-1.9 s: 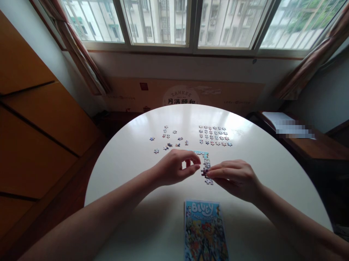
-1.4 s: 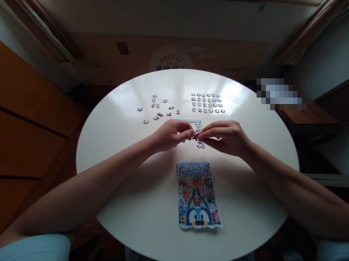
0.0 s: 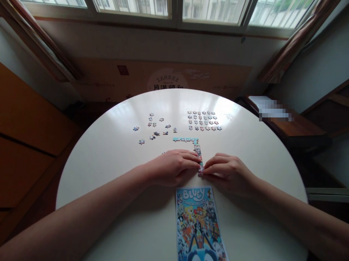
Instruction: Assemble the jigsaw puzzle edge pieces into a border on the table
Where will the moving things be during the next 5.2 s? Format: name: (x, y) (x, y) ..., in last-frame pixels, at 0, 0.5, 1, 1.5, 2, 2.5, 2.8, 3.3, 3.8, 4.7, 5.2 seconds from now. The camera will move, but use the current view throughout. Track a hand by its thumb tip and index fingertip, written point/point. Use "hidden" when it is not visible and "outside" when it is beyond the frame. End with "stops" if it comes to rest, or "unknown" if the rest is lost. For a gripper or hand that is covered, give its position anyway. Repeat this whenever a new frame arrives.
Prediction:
left hand: (190, 170)/(205, 173) (191, 171)/(205, 172) (193, 174)/(206, 172) (189, 166)/(201, 166) (183, 154)/(190, 146) (181, 152)/(182, 141) (180, 152)/(182, 140) (175, 148)/(176, 139) (176, 148)/(177, 143) (181, 148)/(182, 139) (186, 160)/(194, 160)
right hand: (206, 177)/(202, 176) (206, 176)/(202, 176) (208, 173)/(203, 174) (210, 167)/(206, 167) (204, 173)/(199, 162) (203, 173)/(198, 163) (203, 173)/(198, 162) (204, 147)/(196, 145) (198, 143)/(192, 143) (195, 145)/(190, 141) (202, 143)/(194, 140)

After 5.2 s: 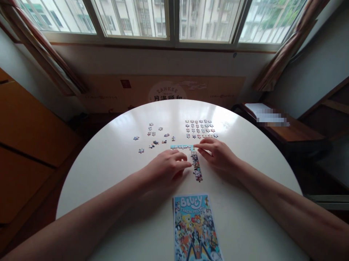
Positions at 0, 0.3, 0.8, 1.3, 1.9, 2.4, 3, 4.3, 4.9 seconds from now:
left hand: (183, 167)/(192, 167) (180, 174)/(181, 181) (188, 201)/(176, 193) (188, 178)/(195, 170) (190, 184)/(197, 177) (173, 154)/(175, 156) (171, 153)/(174, 157) (170, 151)/(173, 151) (171, 150)/(174, 151)

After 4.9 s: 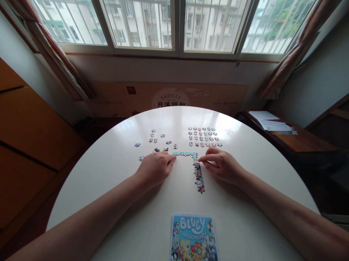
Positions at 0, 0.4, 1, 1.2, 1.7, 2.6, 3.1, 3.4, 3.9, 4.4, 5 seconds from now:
small bluish jigsaw piece: hidden hidden hidden hidden hidden hidden hidden hidden (166, 173) (166, 174) (160, 161)
left hand: (173, 159)/(176, 160) (175, 162)/(180, 162) (177, 164)/(181, 165) (183, 177)/(190, 177) (189, 185)/(191, 190) (190, 187)/(197, 190) (183, 171)/(180, 176) (179, 171)/(180, 175) (130, 133)/(132, 140) (162, 174)/(165, 173) (158, 155)/(161, 155)
right hand: (205, 162)/(198, 162) (204, 166)/(198, 167) (205, 172)/(199, 173) (206, 175)/(200, 176) (207, 181)/(200, 183) (212, 179)/(204, 183) (212, 160)/(205, 160) (214, 159)/(207, 158) (211, 162)/(204, 163) (213, 157)/(206, 158) (214, 155)/(208, 155)

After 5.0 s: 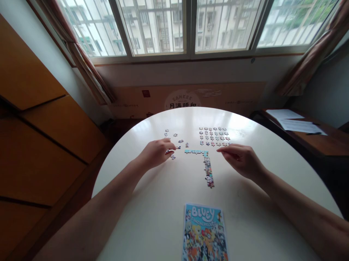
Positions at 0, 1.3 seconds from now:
left hand: (171, 151)/(174, 152) (185, 132)/(180, 136)

